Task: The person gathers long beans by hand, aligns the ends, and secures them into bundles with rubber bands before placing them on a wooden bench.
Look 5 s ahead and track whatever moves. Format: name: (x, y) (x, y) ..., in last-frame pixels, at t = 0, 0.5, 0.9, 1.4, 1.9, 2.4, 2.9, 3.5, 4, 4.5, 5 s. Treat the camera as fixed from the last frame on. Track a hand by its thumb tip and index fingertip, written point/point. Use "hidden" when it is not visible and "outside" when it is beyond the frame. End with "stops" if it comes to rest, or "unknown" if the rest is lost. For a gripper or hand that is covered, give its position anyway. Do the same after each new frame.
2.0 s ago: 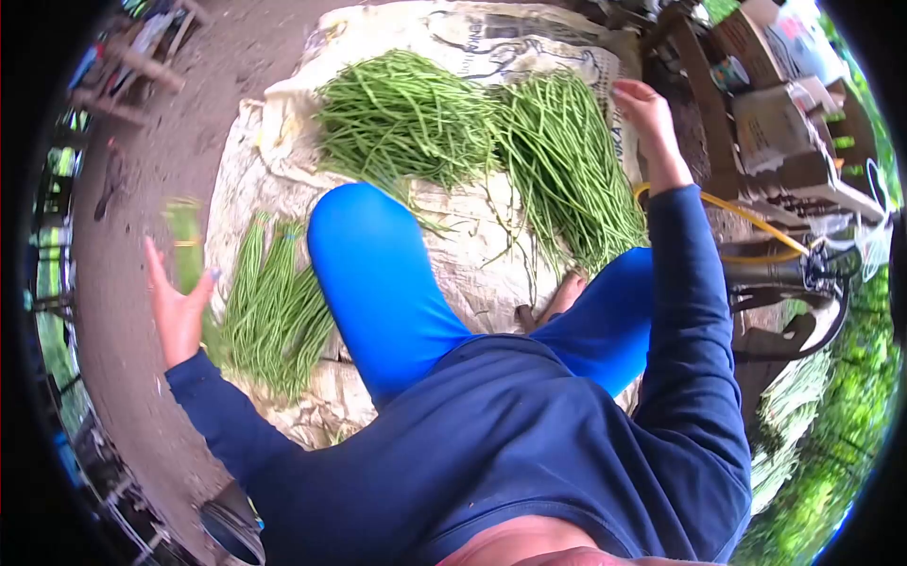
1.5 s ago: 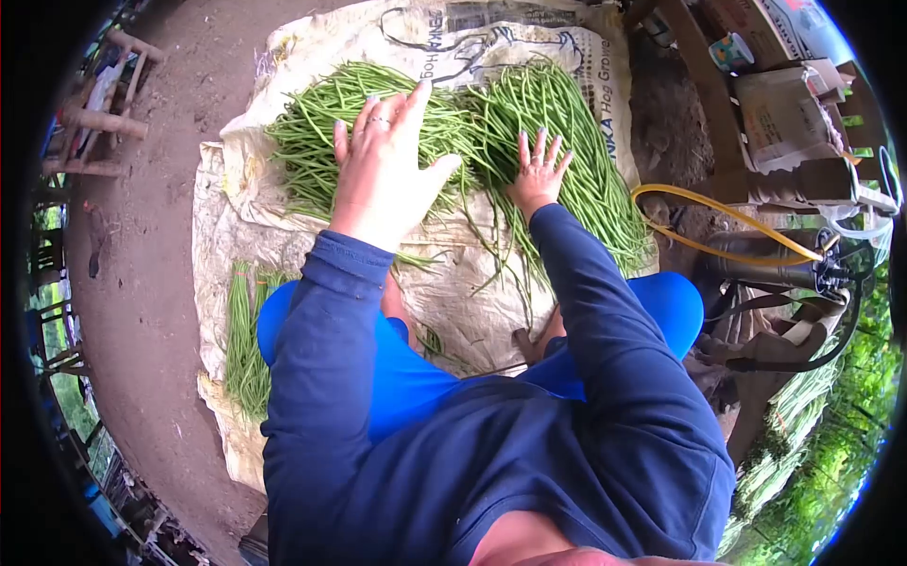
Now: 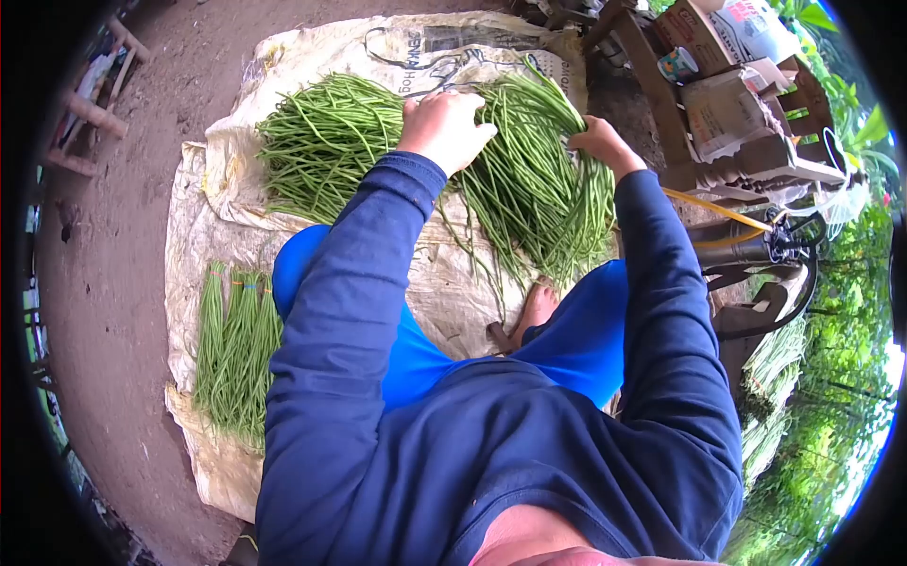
bundle of long beans: (570, 134) (524, 119) (540, 153) (545, 168) (556, 166) (558, 168) (556, 173) (560, 170) (546, 169) (526, 167) (526, 166)
left hand: (492, 125)/(476, 107) (565, 108)/(567, 128) (551, 201)/(563, 182) (520, 99)/(516, 94) (549, 145)/(537, 123) (492, 62)/(496, 79) (476, 69)/(500, 103) (505, 66)/(517, 87) (509, 81)/(516, 91) (501, 71)/(511, 82) (471, 82)/(498, 91)
right hand: (569, 142)/(572, 128) (530, 171)/(553, 127) (537, 166)/(519, 141) (536, 141)/(524, 132) (567, 127)/(550, 126) (546, 149)/(544, 138) (552, 143)/(541, 145) (558, 143)/(547, 146) (560, 131)/(550, 132) (526, 155)/(527, 150) (542, 140)/(533, 142)

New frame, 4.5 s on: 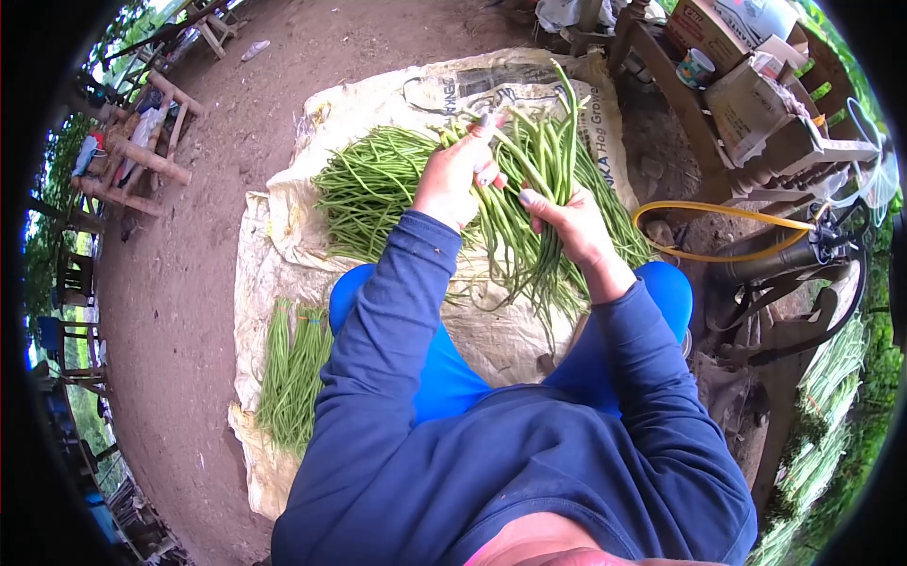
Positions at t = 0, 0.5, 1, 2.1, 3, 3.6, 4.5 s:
bundle of long beans: (527, 205) (531, 204) (519, 202) (509, 207) (513, 204) (509, 219) (456, 239)
single long bean: hidden hidden hidden hidden hidden (557, 152) (703, 148)
left hand: (485, 122)/(505, 128) (468, 135)/(497, 137) (509, 137)/(507, 143) (504, 139)/(509, 163) (506, 142)/(519, 149) (520, 157)/(533, 159) (465, 197)/(479, 207)
right hand: (526, 195)/(529, 189) (540, 178)/(534, 180) (532, 186)/(531, 193) (569, 162)/(547, 183) (560, 166)/(547, 182) (531, 193)/(522, 194) (685, 167)/(664, 164)

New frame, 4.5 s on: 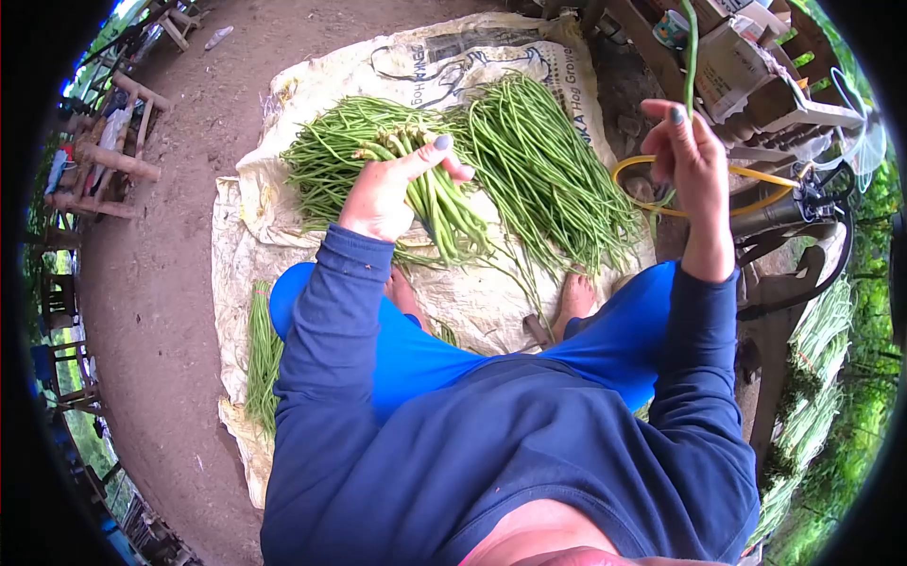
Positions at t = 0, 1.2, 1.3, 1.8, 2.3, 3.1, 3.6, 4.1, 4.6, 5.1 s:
bundle of long beans: (434, 191) (454, 236) (465, 204) (470, 177) (483, 173) (539, 205) (527, 199) (510, 218) (496, 201) (512, 207)
left hand: (441, 146)/(456, 157) (515, 171)/(498, 125) (508, 169)/(494, 128) (498, 177)/(487, 122) (519, 195)/(524, 135) (545, 154)/(530, 166) (543, 153)/(527, 165) (527, 157)/(511, 169) (517, 153)/(504, 162) (532, 149)/(517, 162)
right hand: (671, 110)/(648, 108) (385, 172)/(374, 86) (391, 123)/(395, 55) (449, 153)/(447, 149) (467, 225)/(468, 222) (666, 297)/(665, 294) (635, 304)/(638, 300) (662, 294)/(661, 295) (636, 295)/(636, 296) (653, 296)/(658, 293)

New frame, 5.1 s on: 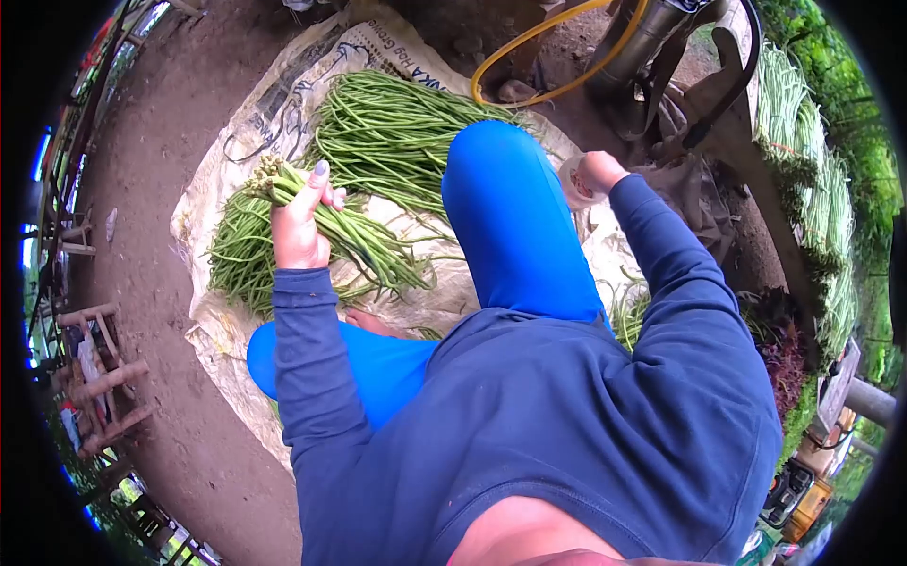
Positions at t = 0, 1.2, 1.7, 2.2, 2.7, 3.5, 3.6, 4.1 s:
bundle of long beans: (340, 224) (358, 217) (276, 244) (327, 220) (331, 212) (349, 235) (350, 242) (285, 281)
rubber band: hidden hidden (301, 148) (234, 214) (287, 162) (316, 173) (309, 182) (241, 236)
left hand: (319, 166)/(316, 185) (365, 215)/(337, 183) (244, 193)/(253, 189) (337, 203)/(320, 188) (290, 188)/(295, 177) (296, 209)/(307, 188) (276, 212)/(302, 191) (246, 270)/(233, 226)
right hand: (585, 180)/(589, 174) (366, 226)/(297, 172) (340, 96)/(324, 82) (237, 232)/(194, 186) (324, 142)/(327, 119) (325, 129)/(307, 125) (325, 126)/(297, 139) (155, 201)/(148, 193)

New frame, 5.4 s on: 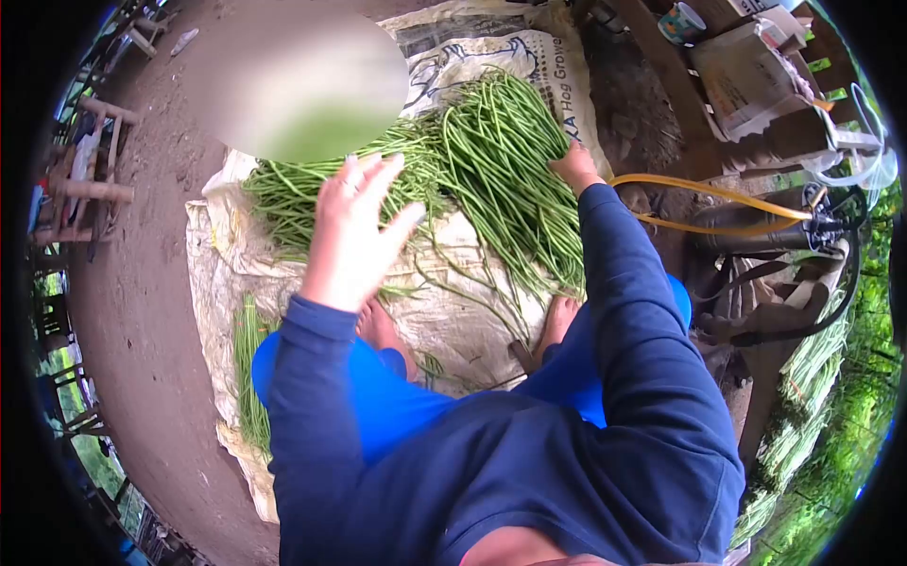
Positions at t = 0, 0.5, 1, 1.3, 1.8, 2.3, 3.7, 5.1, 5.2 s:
bunch of long beans: hidden hidden (557, 146) (571, 118) (604, 92) (453, 189) (464, 225) (483, 225) (475, 229)
right hand: (549, 162)/(574, 143) (545, 160)/(561, 144) (553, 160)/(567, 133) (572, 138)/(580, 120) (604, 114)/(605, 67) (505, 203)/(522, 145) (438, 199)/(442, 184) (457, 198)/(452, 186) (452, 209)/(448, 197)

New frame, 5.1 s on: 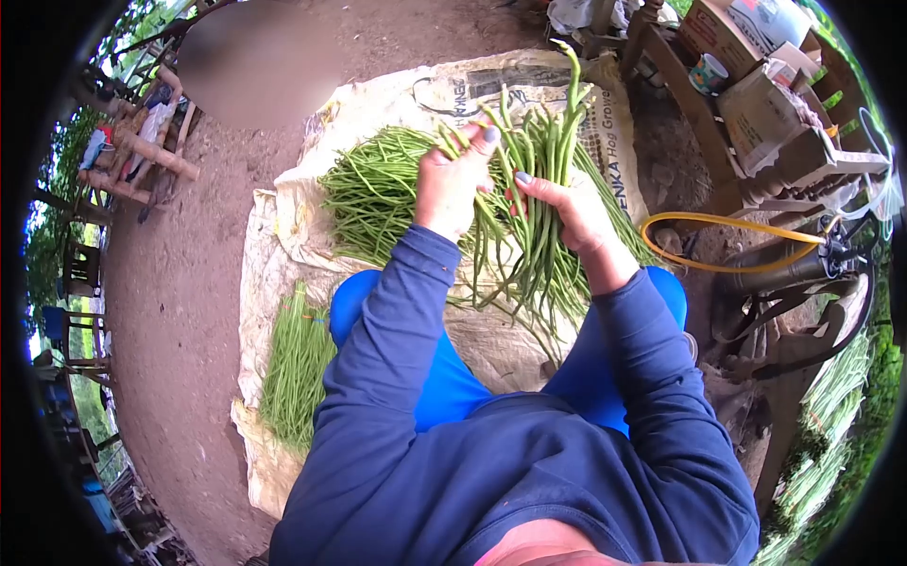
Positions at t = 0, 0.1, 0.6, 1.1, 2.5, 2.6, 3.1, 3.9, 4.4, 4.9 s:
bunch of long beans: (539, 205) (532, 206) (529, 208) (528, 207) (531, 208) (528, 209) (528, 210) (512, 211) (515, 208) (535, 201)
left hand: (497, 133)/(496, 134) (488, 126)/(491, 127) (473, 120)/(489, 125) (516, 155)/(514, 160) (518, 158)/(525, 160) (510, 149)/(519, 154) (523, 152)/(529, 154) (483, 131)/(500, 134) (500, 144)/(519, 158) (541, 171)/(542, 176)
right hand: (522, 182)/(517, 176) (517, 190)/(514, 184) (514, 190)/(516, 188) (515, 188)/(518, 174) (534, 172)/(531, 171) (533, 168)/(531, 168) (535, 169)/(527, 154) (537, 170)/(532, 178) (576, 141)/(552, 147) (553, 155)/(541, 162)

